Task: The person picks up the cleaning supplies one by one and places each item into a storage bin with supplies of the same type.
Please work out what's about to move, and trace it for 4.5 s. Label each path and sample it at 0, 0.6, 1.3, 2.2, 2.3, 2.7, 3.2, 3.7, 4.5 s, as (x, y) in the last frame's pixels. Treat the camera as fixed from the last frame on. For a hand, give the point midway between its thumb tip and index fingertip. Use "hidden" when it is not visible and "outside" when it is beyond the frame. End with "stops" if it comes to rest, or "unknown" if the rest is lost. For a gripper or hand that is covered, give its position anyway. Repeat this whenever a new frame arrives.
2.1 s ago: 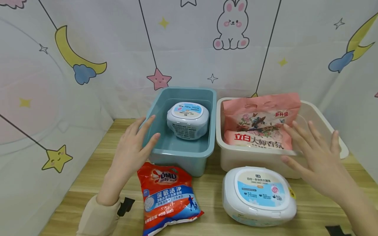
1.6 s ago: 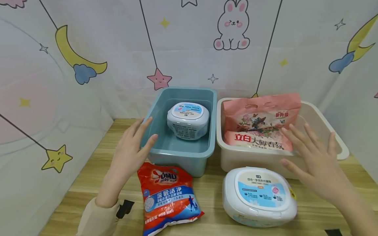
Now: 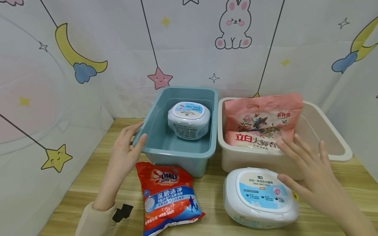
left hand: (142, 129) (138, 130) (137, 132) (135, 134) stops
right hand: (272, 160) (269, 168) (270, 175) (268, 184) (268, 184) (267, 187) (264, 188) (261, 193) (259, 199)

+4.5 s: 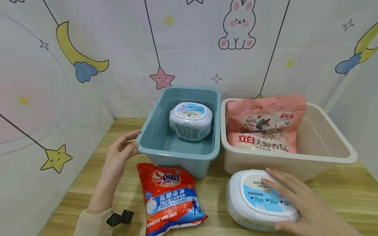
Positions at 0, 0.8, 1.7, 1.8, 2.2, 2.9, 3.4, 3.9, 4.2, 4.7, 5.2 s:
right hand: (263, 202) (261, 203) (259, 202) (258, 202) (257, 201) (256, 200) (255, 200) (256, 197) stops

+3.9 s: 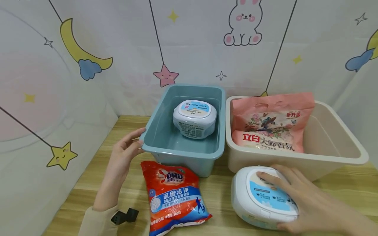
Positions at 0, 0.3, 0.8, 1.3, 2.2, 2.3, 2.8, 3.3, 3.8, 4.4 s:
large white laundry pod tub with blue label: (269, 197) (269, 197) (271, 196) (272, 197) (275, 197) (275, 197) (275, 196) (277, 196) (274, 189) (271, 184)
right hand: (261, 198) (262, 196) (263, 196) (264, 198) (268, 199) (268, 199) (269, 200) (271, 198) (270, 195) (266, 189)

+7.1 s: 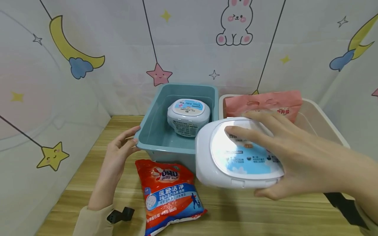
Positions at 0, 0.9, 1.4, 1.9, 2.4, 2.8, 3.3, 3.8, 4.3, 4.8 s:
large white laundry pod tub with blue label: (241, 153) (227, 140) (221, 134) (215, 127) (206, 122) (201, 119) (195, 119) (190, 119) (189, 120) (186, 119)
right hand: (237, 161) (223, 148) (218, 141) (212, 133) (206, 128) (198, 124) (192, 123) (189, 122) (187, 121) (185, 120)

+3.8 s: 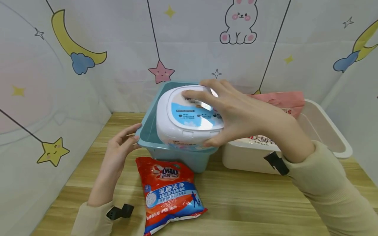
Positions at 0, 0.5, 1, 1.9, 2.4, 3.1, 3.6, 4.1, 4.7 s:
large white laundry pod tub with blue label: (193, 117) (191, 118) (188, 117) (184, 116) (185, 117) (181, 120) (180, 122) (180, 123) (180, 125)
right hand: (191, 121) (190, 120) (188, 119) (180, 116) (181, 115) (175, 120) (174, 121) (173, 123) (172, 125)

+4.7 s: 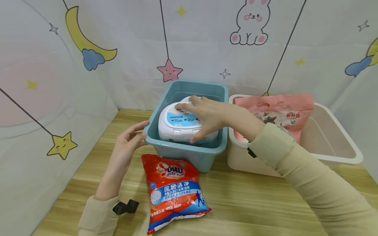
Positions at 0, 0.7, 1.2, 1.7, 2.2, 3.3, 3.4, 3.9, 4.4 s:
large white laundry pod tub with blue label: (188, 124) (188, 125) (188, 127) (190, 130) (190, 132) stops
right hand: (180, 123) (180, 124) (179, 125) (179, 128) (178, 130) (179, 134) (179, 134) unknown

